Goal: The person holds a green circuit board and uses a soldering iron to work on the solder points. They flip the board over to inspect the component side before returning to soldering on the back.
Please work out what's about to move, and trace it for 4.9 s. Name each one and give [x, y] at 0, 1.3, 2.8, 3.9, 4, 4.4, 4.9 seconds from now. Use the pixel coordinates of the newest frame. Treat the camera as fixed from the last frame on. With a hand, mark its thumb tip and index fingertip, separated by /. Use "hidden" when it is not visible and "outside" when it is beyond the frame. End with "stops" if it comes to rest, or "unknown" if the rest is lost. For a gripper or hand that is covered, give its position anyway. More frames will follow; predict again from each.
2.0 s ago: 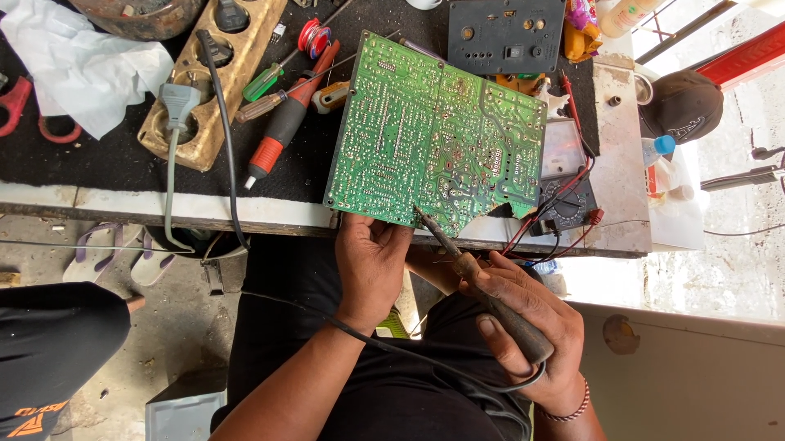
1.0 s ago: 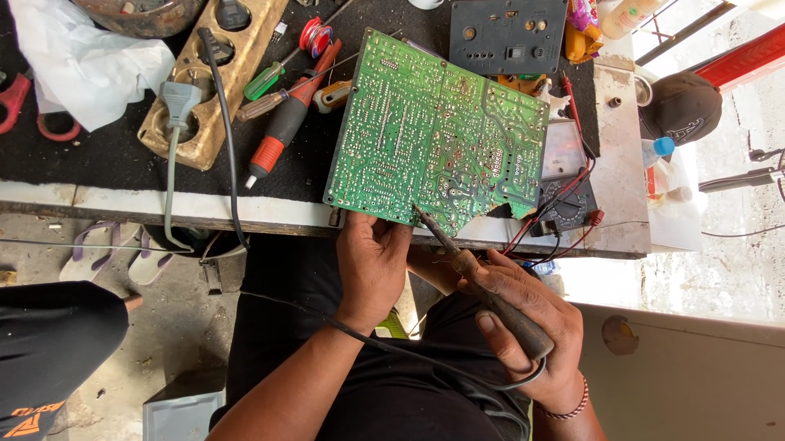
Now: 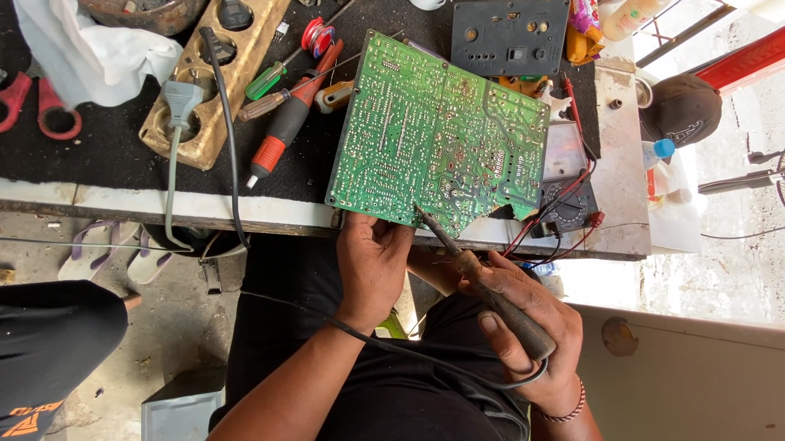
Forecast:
wooden-handled soldering iron: [483, 282] [507, 244] [508, 231] [536, 262] [531, 267] [527, 289] [527, 286]
small black electronic component: hidden hidden [418, 249] [485, 288] [478, 297] [485, 318] [478, 309]
left hand: [409, 220]/[396, 193] [414, 226]/[402, 196] [418, 259]/[394, 240] outside [428, 369]/[418, 351] [482, 325]/[484, 307] [469, 312]/[477, 300]
right hand: [489, 314]/[486, 278] [492, 282]/[503, 249] [485, 271]/[493, 263] [502, 295]/[553, 295] [495, 304]/[549, 299] [495, 326]/[547, 317] [482, 329]/[539, 320]

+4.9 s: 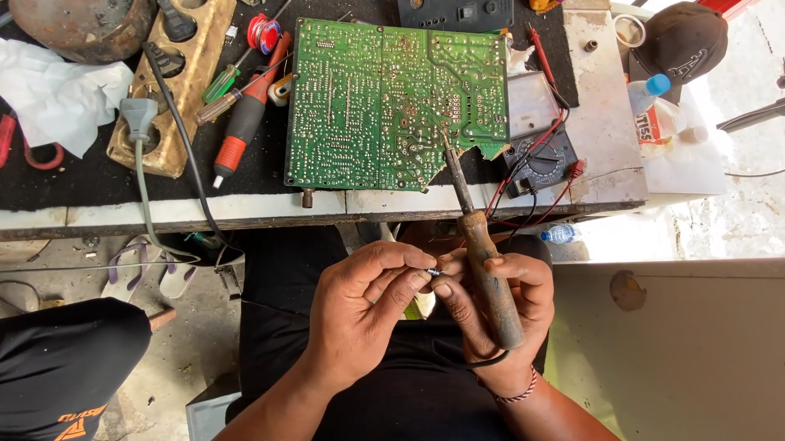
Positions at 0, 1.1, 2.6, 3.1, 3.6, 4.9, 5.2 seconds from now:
wooden-handled soldering iron: [481, 243] [468, 232] [463, 145] [420, 127] [415, 124] [420, 121] [421, 116]
small black electronic component: [433, 272] [420, 243] hidden hidden hidden hidden hidden
left hand: [421, 275]/[430, 263] [411, 246]/[421, 236] unknown
right hand: [444, 292]/[493, 274] [426, 267]/[460, 267] [448, 187]/[452, 172] [382, 190]/[402, 152] [374, 191]/[396, 148] [384, 178]/[395, 141] [380, 173]/[397, 134]

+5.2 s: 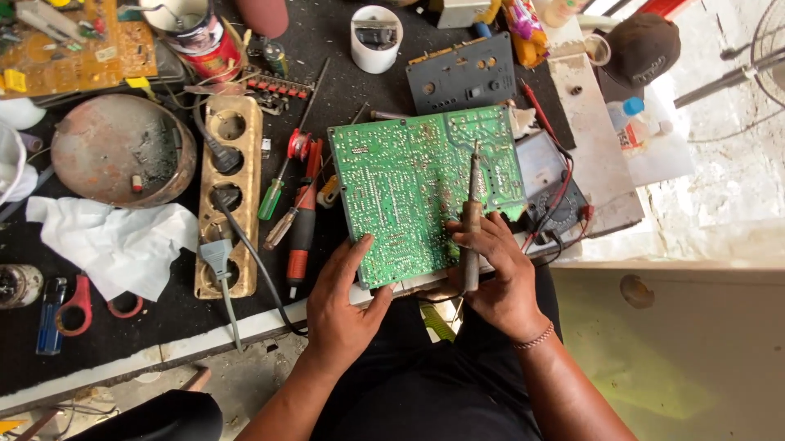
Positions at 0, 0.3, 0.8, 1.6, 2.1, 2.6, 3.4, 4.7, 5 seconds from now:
large green and brown circuit board: [428, 196] [433, 197] [439, 201] [436, 170] [425, 158] [407, 164] [403, 179] [457, 146] [445, 201]
wooden-handled soldering iron: [471, 218] [474, 219] [516, 208] [586, 158] [572, 138] [558, 147] [550, 165] [633, 154] [586, 144]
left hand: [391, 281]/[370, 238] [393, 277]/[372, 234] [428, 302]/[382, 230] [394, 218]/[357, 153] [378, 204]/[334, 133] [363, 201]/[316, 141] [384, 196]/[335, 161] [409, 150]/[372, 98] [400, 194]/[355, 123]
right hand: [441, 268]/[454, 237] [444, 268]/[455, 236] [472, 245]/[487, 229] [524, 189]/[570, 192] [518, 171]/[560, 167] [502, 178]/[546, 179] [496, 192]/[541, 197] [585, 152]/[647, 160] [546, 156]/[594, 150]

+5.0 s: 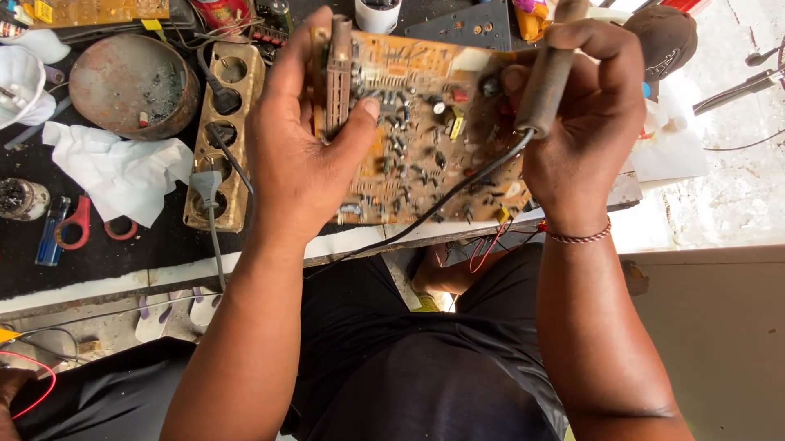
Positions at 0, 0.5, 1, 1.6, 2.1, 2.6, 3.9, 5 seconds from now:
large green and brown circuit board: [423, 129] [402, 164] [400, 188] [402, 193] [405, 186] [400, 188] [405, 179] [430, 189]
wooden-handled soldering iron: [554, 49] [543, 109] [538, 147] [545, 147] [547, 149] [541, 155] [546, 145] [552, 152]
left hand: [370, 102]/[325, 19] [324, 120]/[304, 91] [311, 152]/[306, 136] [303, 140]/[306, 136] [316, 149]/[283, 116] [312, 147]/[274, 119] [342, 182]/[277, 125] [416, 214]/[351, 153]
right hand: [518, 69]/[559, 49] [509, 137]/[540, 126] [504, 176]/[533, 162] [502, 186]/[541, 164] [494, 194]/[541, 170] [484, 203]/[531, 193] [502, 183]/[542, 167] [501, 177]/[540, 164]

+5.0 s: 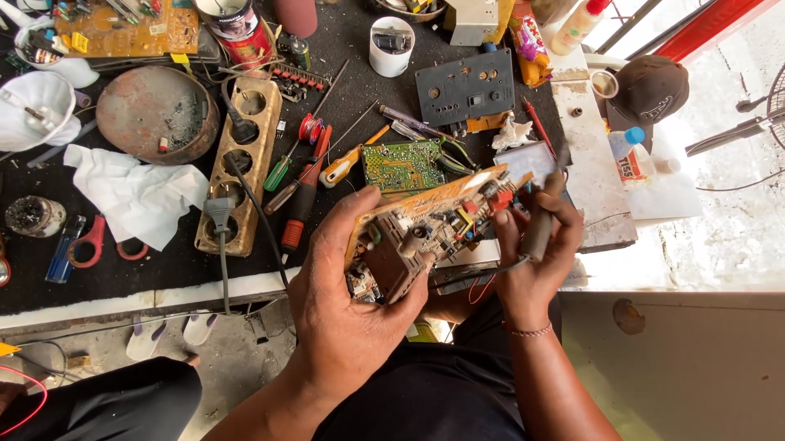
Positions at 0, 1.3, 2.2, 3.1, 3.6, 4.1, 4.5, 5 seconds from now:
wooden-handled soldering iron: [551, 196] [572, 179] [572, 175] [571, 178] [570, 179] [565, 180] [555, 180] [548, 176]
left hand: [423, 253]/[366, 196] [486, 298]/[399, 233] [485, 295]/[404, 227] [479, 291]/[397, 229] [468, 290]/[385, 227] [461, 286]/[377, 221] [456, 283]/[371, 211] [458, 282]/[373, 207]
right hand: [502, 216]/[540, 206] [482, 229]/[547, 210] [497, 226]/[553, 211] [499, 229]/[550, 215] [491, 231]/[546, 217] [483, 232]/[544, 218] [454, 248]/[532, 216] [464, 231]/[524, 209]

